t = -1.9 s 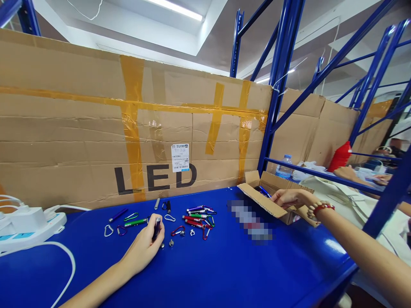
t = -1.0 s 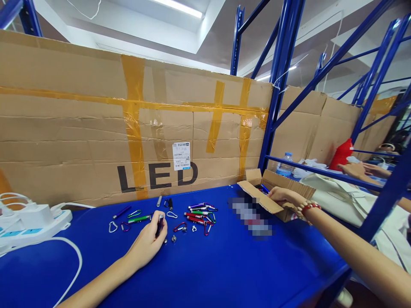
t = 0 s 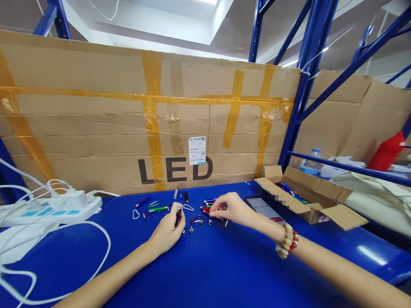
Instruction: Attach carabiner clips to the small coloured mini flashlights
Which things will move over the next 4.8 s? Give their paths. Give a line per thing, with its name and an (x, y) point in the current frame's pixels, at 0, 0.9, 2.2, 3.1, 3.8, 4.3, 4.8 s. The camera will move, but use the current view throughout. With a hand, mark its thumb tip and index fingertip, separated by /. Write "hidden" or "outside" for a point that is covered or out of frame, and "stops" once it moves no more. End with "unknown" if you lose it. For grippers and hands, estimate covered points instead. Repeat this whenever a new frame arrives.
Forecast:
purple mini flashlight: (179, 216) (175, 213) (185, 217) (179, 210) (166, 206) (169, 207) (174, 211)
silver button battery: (211, 211) (184, 213) (184, 218) (179, 217) hidden hidden hidden
silver button battery: hidden hidden hidden (178, 242) (181, 242) (183, 236) (185, 235)
left hand: (184, 216)/(183, 216) (180, 210)/(179, 212) (186, 217)/(191, 217) (181, 212)/(182, 213) (171, 212)/(168, 207) (174, 215)/(170, 208) (178, 216)/(176, 211)
right hand: (210, 214)/(210, 214) (183, 221)/(183, 216) (189, 220)/(182, 215) (187, 223)/(181, 220) (186, 239)/(184, 240) (184, 237)/(187, 236) (186, 236)/(187, 237)

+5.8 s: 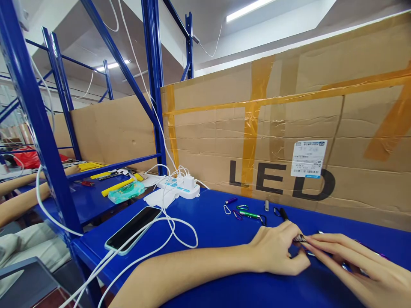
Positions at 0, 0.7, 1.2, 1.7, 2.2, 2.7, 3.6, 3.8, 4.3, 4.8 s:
left hand: (304, 253)/(302, 244) (305, 255)/(300, 243) (308, 257)/(301, 246) (303, 247)/(304, 243) (306, 251)/(304, 246) (290, 233)/(290, 241) (273, 204)/(275, 233) (291, 218)/(286, 246) (301, 239)/(302, 250) (301, 239)/(303, 247)
right hand: (318, 254)/(306, 245) (310, 253)/(302, 241) (309, 254)/(302, 243) (305, 244)/(303, 239) (306, 241)/(307, 241) (308, 236)/(306, 240) (306, 244)/(303, 244) (314, 245)/(309, 245) (318, 246)/(314, 244) (314, 245)/(308, 242)

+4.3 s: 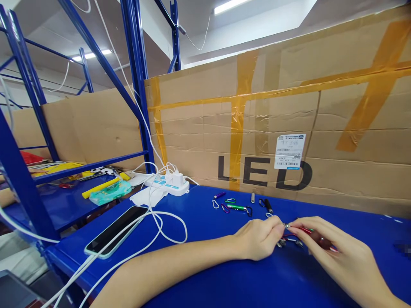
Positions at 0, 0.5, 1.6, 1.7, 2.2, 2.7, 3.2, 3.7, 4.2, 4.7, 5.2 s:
purple mini flashlight: (283, 228) (282, 225) (282, 227) (283, 226) (282, 226) (263, 209) (262, 211) (265, 213) (270, 217) (276, 224) (277, 225)
silver button battery: (273, 242) (273, 242) (273, 242) (273, 242) (273, 242) (273, 242) (273, 242) (280, 246) (290, 219) (284, 223) hidden
left hand: (281, 226)/(282, 237) (282, 227)/(283, 233) (284, 229)/(288, 231) (285, 228)/(288, 231) (284, 229)/(288, 234) (268, 211)/(270, 213) (268, 212)/(268, 211) (271, 214)/(270, 212) (277, 219)/(278, 218) (282, 227)/(286, 222) (282, 230)/(289, 224)
right hand: (295, 232)/(292, 230) (292, 231)/(288, 229) (295, 233)/(289, 234) (296, 232)/(289, 232) (292, 231)/(287, 234) (289, 229)/(283, 222) (282, 246)/(269, 240) (282, 249)/(279, 246) (299, 225)/(291, 220) (295, 229)/(288, 227) (293, 231)/(286, 230)

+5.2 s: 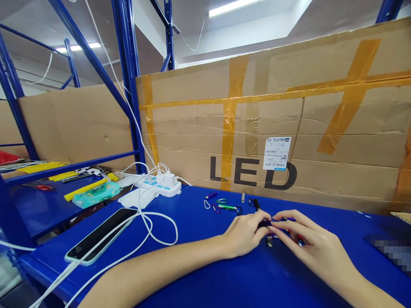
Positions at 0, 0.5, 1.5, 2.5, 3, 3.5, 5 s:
purple mini flashlight: (264, 223) (250, 211) (257, 227) (248, 215) (252, 217) (260, 219) (272, 235)
silver button battery: (270, 245) (258, 242) (276, 219) hidden hidden hidden hidden
flashlight end cap with ring: (270, 238) (270, 238) (270, 238) (270, 238) (270, 238) (270, 238) (283, 234)
left hand: (269, 228)/(274, 223) (256, 209)/(256, 209) (263, 226)/(260, 232) (254, 211)/(252, 218) (257, 219)/(258, 217) (265, 222)/(266, 221) (274, 238)/(278, 240)
right hand: (278, 229)/(272, 228) (265, 245)/(254, 239) (280, 222)/(277, 221) (271, 237)/(267, 235) (273, 236)/(266, 238) (281, 217)/(277, 218) (275, 237)/(286, 245)

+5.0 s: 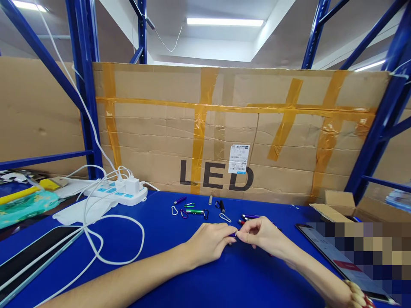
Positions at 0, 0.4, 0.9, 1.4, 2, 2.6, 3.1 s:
purple mini flashlight: (232, 235) (229, 231) (229, 225) (231, 229) (229, 234) (229, 230) (229, 228)
left hand: (233, 238)/(236, 239) (232, 235)/(237, 230) (230, 229)/(238, 225) (231, 231)/(238, 228) (232, 238)/(233, 237) (231, 234)/(235, 231) (229, 230)/(235, 227)
right hand: (233, 237)/(242, 243) (232, 229)/(240, 240) (238, 227)/(235, 227) (240, 228)/(236, 230) (232, 233)/(236, 241) (233, 229)/(237, 236) (232, 223)/(235, 231)

